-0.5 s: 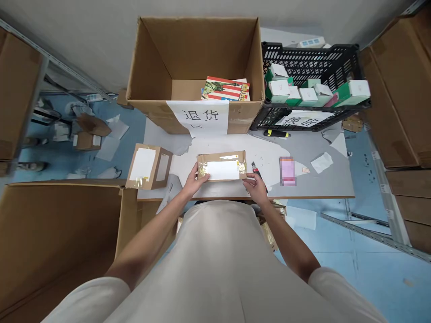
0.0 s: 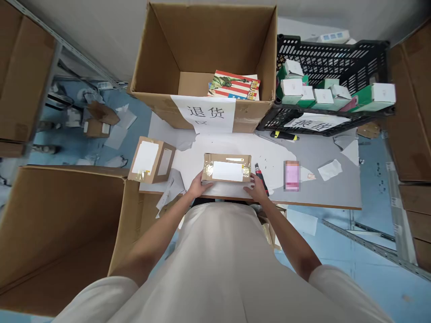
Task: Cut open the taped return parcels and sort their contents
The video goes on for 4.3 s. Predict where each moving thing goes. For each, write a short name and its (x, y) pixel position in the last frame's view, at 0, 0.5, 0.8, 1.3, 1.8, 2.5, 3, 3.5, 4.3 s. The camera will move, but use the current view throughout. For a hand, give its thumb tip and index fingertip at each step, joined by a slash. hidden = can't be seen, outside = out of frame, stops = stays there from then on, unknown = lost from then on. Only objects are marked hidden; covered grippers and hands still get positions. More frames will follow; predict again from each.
left hand: (213, 183)/(207, 169) (208, 178)/(208, 170) (203, 175)/(204, 170) (197, 180)/(198, 173) (204, 184)/(204, 176) (198, 171)/(203, 167) (203, 174)/(204, 171) (201, 170)/(204, 168) (206, 172)/(204, 166)
right hand: (244, 187)/(248, 173) (241, 182)/(242, 175) (241, 179)/(240, 181) (244, 184)/(244, 177) (237, 188)/(237, 177) (249, 171)/(244, 171) (242, 176)/(241, 174) (246, 172)/(243, 171) (246, 165)/(243, 171)

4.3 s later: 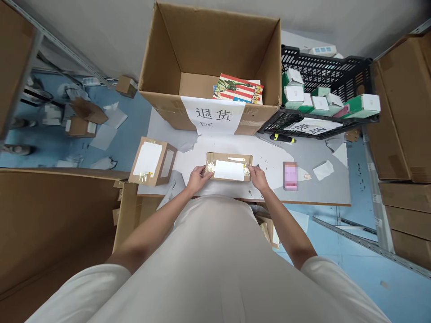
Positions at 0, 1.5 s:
left hand: (212, 173)/(209, 168) (213, 178)/(221, 175)
right hand: (252, 167)/(247, 172) (242, 170)/(225, 164)

